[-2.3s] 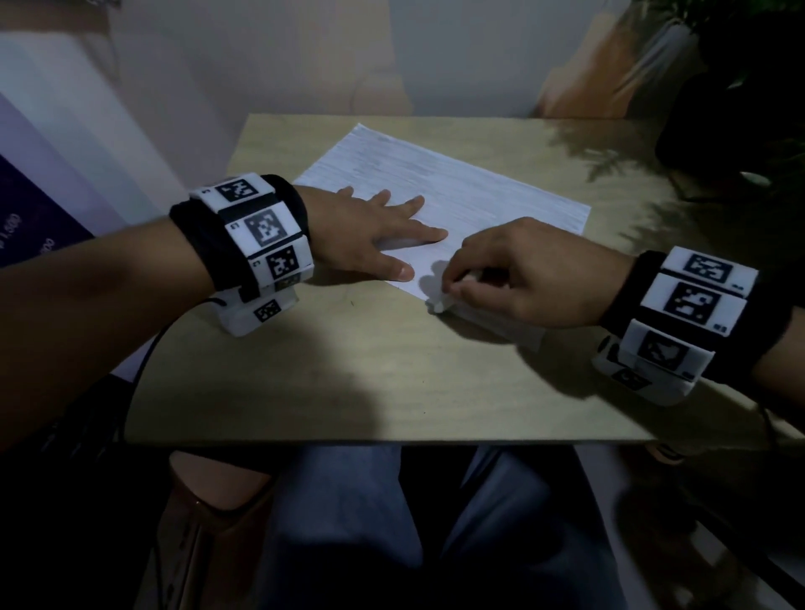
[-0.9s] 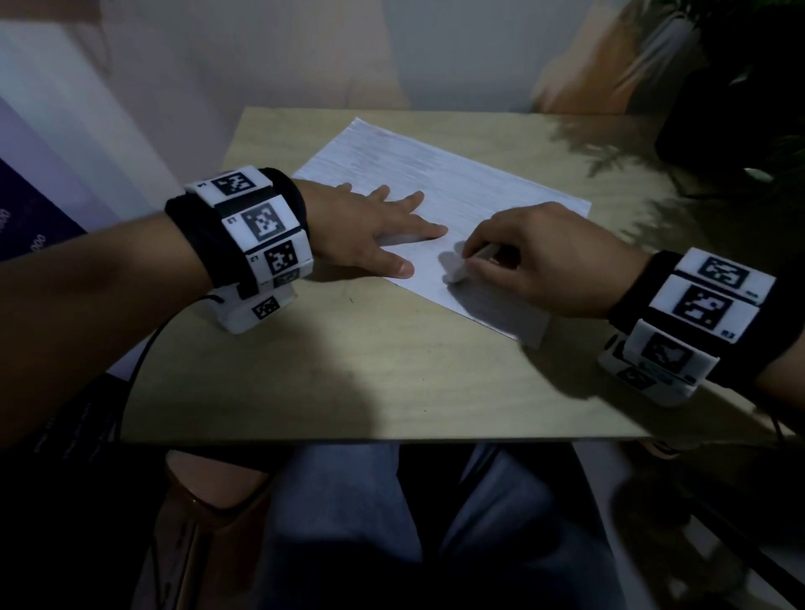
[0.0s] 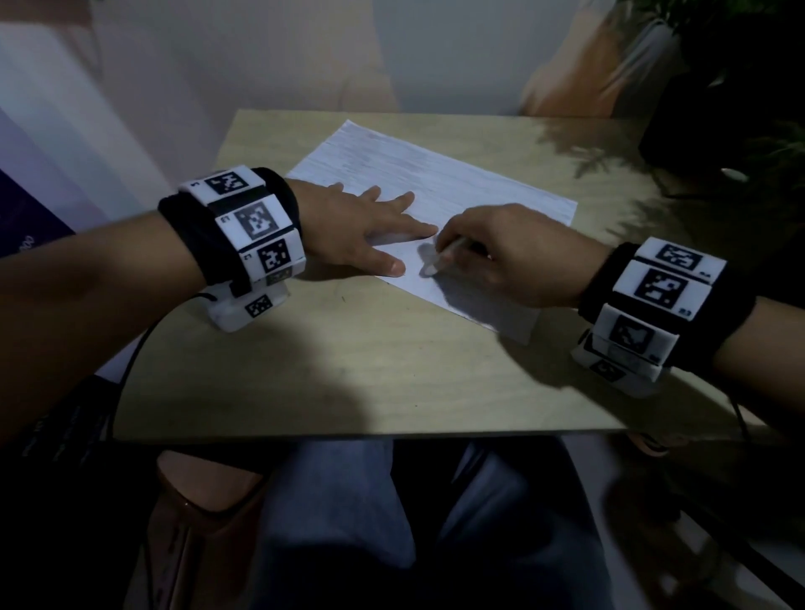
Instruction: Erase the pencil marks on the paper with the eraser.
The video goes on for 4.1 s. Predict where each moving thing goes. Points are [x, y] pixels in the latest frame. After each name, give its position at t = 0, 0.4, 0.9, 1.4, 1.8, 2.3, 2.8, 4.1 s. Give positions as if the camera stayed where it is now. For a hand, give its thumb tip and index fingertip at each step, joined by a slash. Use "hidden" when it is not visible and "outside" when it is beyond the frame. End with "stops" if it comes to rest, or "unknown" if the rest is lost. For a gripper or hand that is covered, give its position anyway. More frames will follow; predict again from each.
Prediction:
white eraser: [439, 262] [443, 260] [439, 287] [455, 260] [444, 281] [456, 262] [450, 278] [446, 279]
right hand: [436, 255]/[441, 255] [447, 252]/[445, 251] [444, 274]/[440, 275] [461, 257]/[457, 253] [443, 281]/[444, 274] [459, 257]/[461, 257] [446, 272]/[452, 271] [451, 264]/[453, 274]

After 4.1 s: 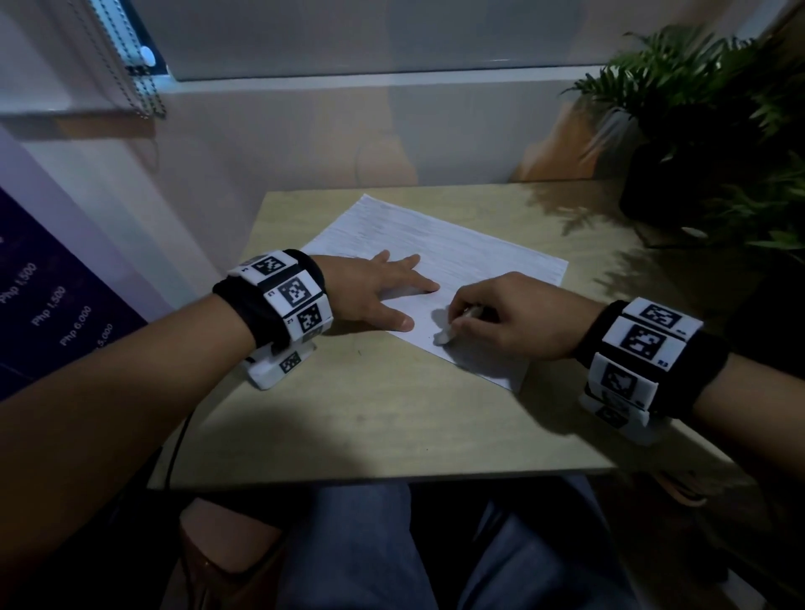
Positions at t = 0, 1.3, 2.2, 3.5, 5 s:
white eraser: [449, 332] [453, 312] [485, 293] [450, 304] [451, 304]
right hand: [451, 319]/[455, 327] [451, 310]/[452, 312] [460, 297]/[456, 281] [438, 311]/[448, 303] [444, 306]/[460, 300]

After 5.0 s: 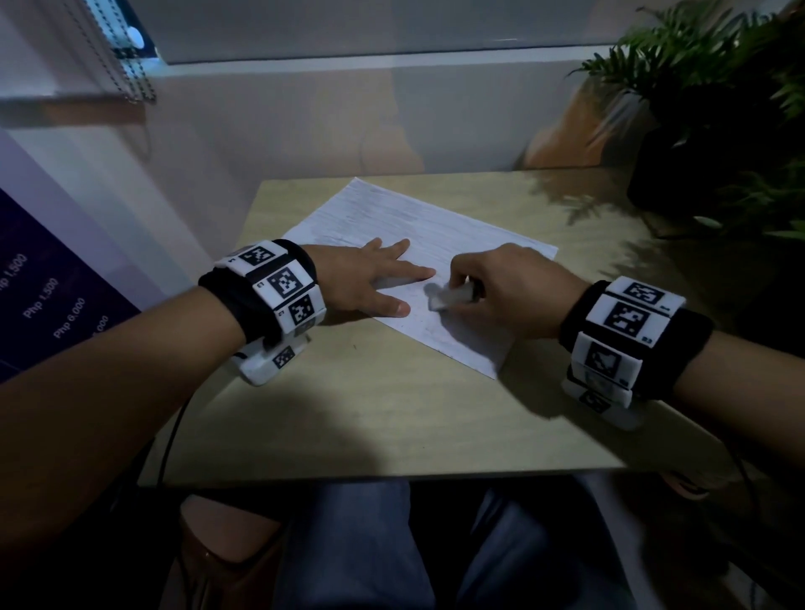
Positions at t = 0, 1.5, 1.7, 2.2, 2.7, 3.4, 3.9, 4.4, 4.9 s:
white eraser: [450, 297] [442, 328] [451, 303] [450, 309] [458, 307] [452, 321] [467, 299] [453, 330] [472, 305]
right hand: [442, 300]/[459, 293] [438, 331]/[449, 322] [440, 309]/[453, 298] [442, 317]/[457, 307] [450, 317]/[467, 308] [447, 324]/[456, 317] [463, 304]/[475, 300] [452, 337]/[460, 326] [463, 313]/[475, 302]

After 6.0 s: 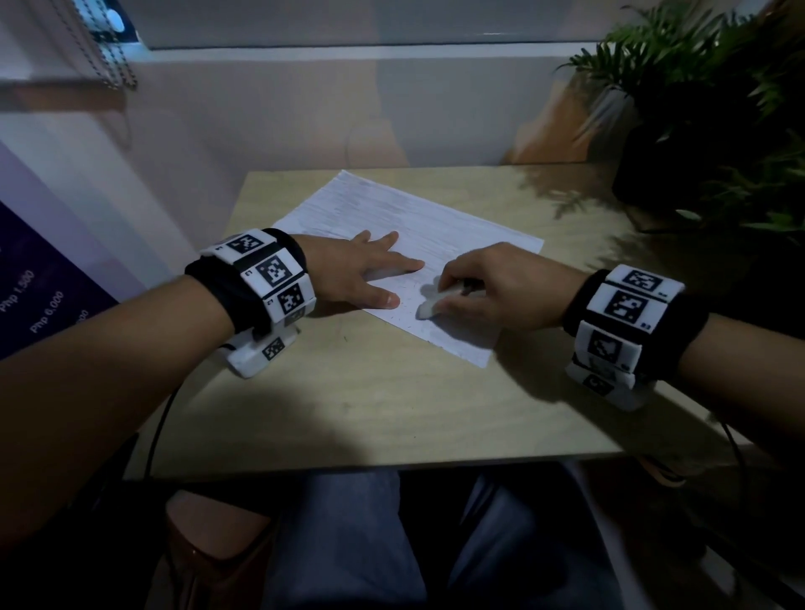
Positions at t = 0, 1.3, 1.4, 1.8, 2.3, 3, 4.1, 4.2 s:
white eraser: [436, 303] [439, 306] [443, 296] [437, 312] [440, 311] [427, 302] [428, 326] [441, 305]
right hand: [431, 303]/[449, 299] [442, 286]/[444, 291] [448, 281]/[449, 284] [434, 302]/[436, 306] [433, 294]/[436, 300] [426, 289]/[425, 292] [434, 307]/[433, 313] [447, 287]/[446, 291]

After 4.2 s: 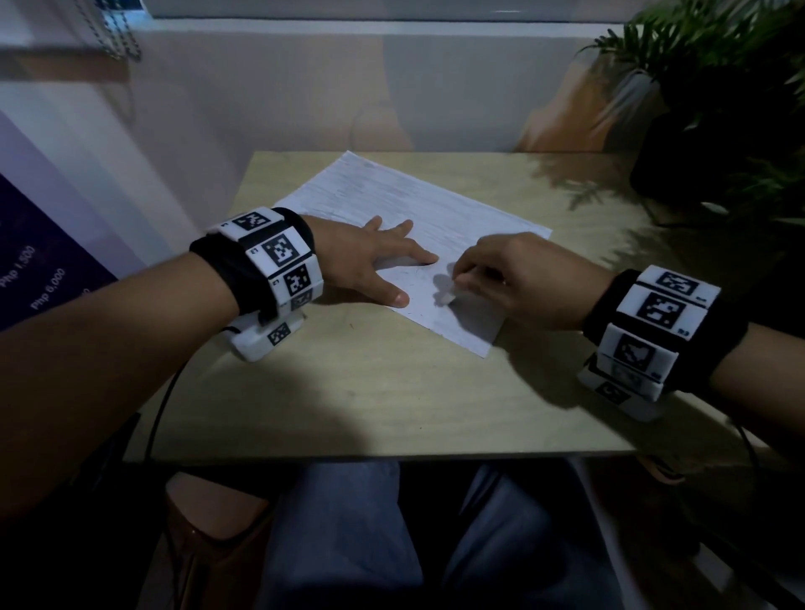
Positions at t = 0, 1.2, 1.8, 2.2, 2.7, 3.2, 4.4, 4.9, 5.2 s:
white eraser: [450, 294] [460, 289] [444, 310] [455, 281] [432, 318] [451, 290] [443, 316] [425, 319] [432, 315]
right hand: [458, 276]/[456, 280] [468, 270]/[469, 275] [449, 290]/[445, 296] [444, 278]/[443, 267] [437, 300]/[437, 302] [463, 268]/[463, 277] [438, 307]/[435, 303] [427, 315]/[421, 313] [440, 308]/[430, 306]

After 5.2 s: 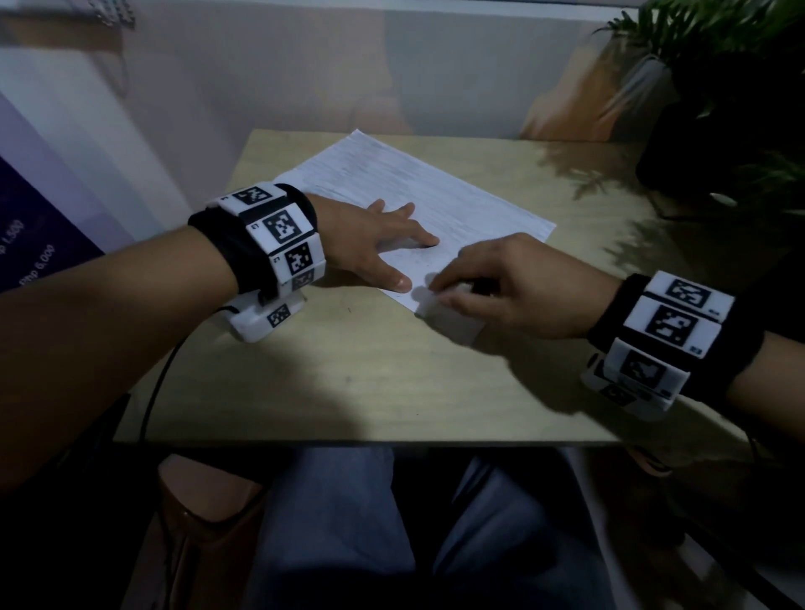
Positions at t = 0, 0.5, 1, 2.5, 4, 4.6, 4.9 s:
white eraser: [433, 301] [421, 301] [427, 303] [455, 309] [462, 308] [487, 328] [435, 291]
right hand: [441, 294]/[431, 292] [430, 292]/[415, 289] [439, 293]/[423, 294] [457, 301]/[446, 300] [472, 309]/[450, 298] [486, 325]/[476, 322] [433, 286]/[421, 278]

